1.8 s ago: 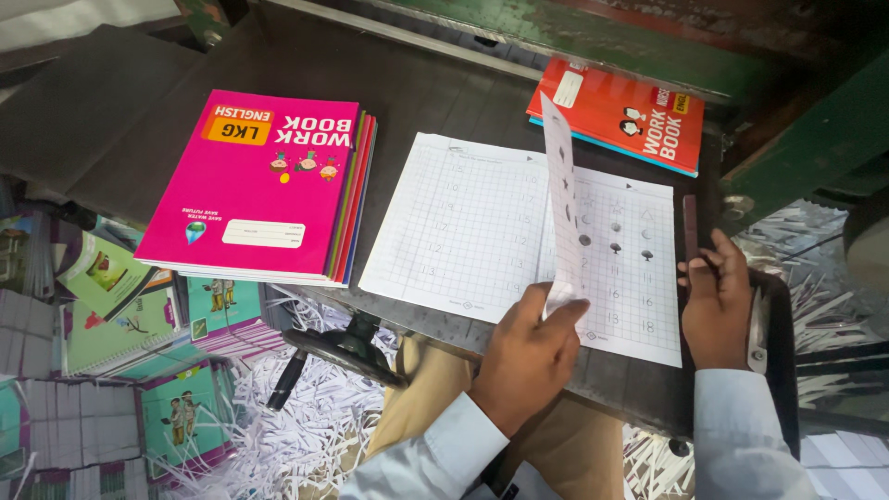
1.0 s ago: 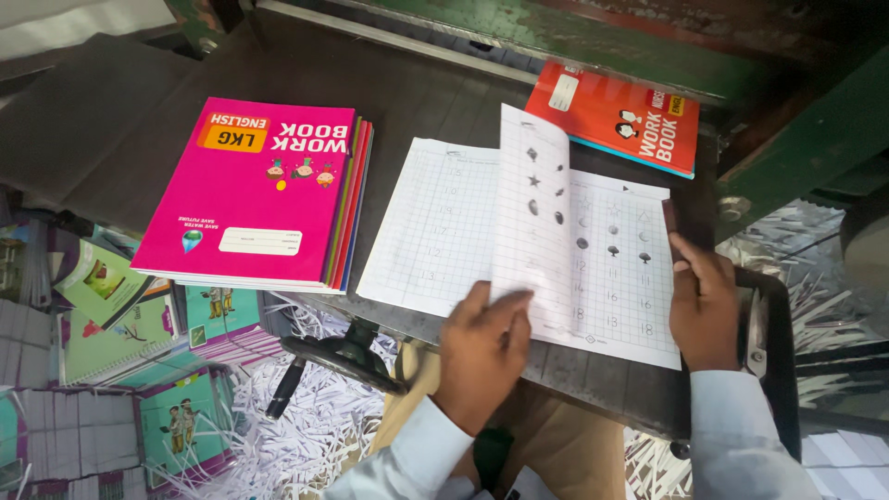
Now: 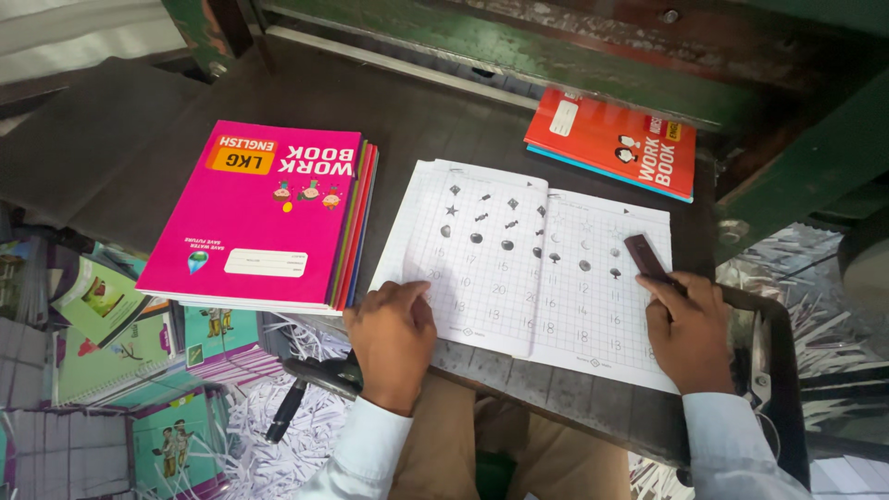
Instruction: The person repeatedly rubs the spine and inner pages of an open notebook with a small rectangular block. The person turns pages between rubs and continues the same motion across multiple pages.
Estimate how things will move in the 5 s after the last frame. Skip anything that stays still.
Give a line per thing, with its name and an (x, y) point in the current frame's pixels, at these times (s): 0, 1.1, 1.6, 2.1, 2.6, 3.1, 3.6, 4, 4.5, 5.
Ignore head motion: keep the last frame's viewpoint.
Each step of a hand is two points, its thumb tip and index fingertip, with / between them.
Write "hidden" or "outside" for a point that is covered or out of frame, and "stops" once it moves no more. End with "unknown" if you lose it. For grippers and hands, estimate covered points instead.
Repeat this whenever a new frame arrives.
small dark brown rectangular block: (653, 269) (652, 269) (649, 269) (587, 272) (545, 291) (544, 279) (546, 260) (544, 242) (545, 224) (549, 208)
left hand: (420, 301)/(425, 286) (465, 312)/(430, 297) (476, 316)/(443, 289) (481, 317)/(453, 283) (508, 336)/(451, 286) stops
right hand: (655, 304)/(641, 281) (658, 306)/(642, 283) (657, 309)/(640, 280) (613, 317)/(593, 282) (574, 327)/(541, 299) (576, 321)/(542, 290) (573, 296)/(543, 270) (571, 275)/(539, 252) (568, 255)/(542, 236) (559, 239)/(544, 219)

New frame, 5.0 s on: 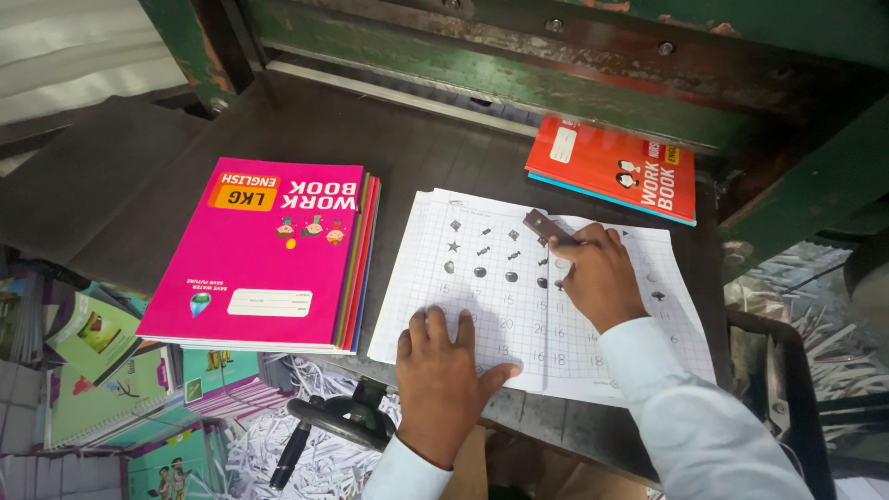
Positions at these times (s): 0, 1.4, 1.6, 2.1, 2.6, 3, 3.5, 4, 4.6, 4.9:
small dark brown rectangular block: (556, 236) (550, 247) (551, 255) (547, 282) (548, 307) (548, 326) (549, 365) (551, 385) (609, 323) (657, 323)
left hand: (515, 372)/(459, 316) (515, 396)/(461, 313) (515, 396)/(462, 314) (516, 398)/(460, 316) (516, 398)/(459, 319) (515, 395)/(460, 317) (518, 394)/(459, 315) (498, 385)/(461, 314) (541, 405)/(497, 315) (594, 412)/(577, 356)
right hand: (567, 267)/(551, 247) (582, 275)/(554, 240) (580, 278)/(554, 251) (577, 305)/(549, 280) (582, 332)/(550, 305) (582, 351)/(548, 324) (597, 393)/(551, 364) (605, 414)/(554, 381) (636, 363)/(627, 330) (674, 352)/(670, 313)

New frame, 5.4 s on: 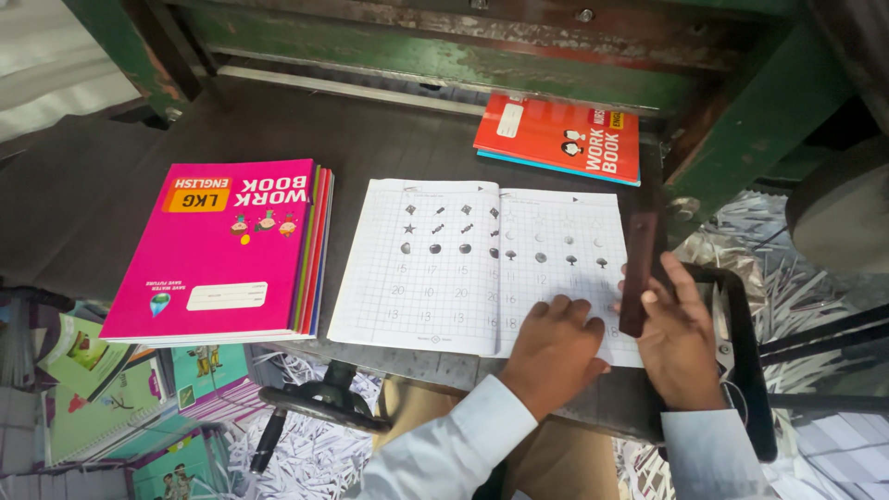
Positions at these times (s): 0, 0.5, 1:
small dark brown rectangular block: (638, 274) (686, 269) (704, 269)
left hand: (601, 371)/(592, 339) (617, 349)/(603, 347) (619, 334)/(609, 336)
right hand: (649, 297)/(662, 252) (696, 287)/(694, 253) (711, 288)/(710, 252)

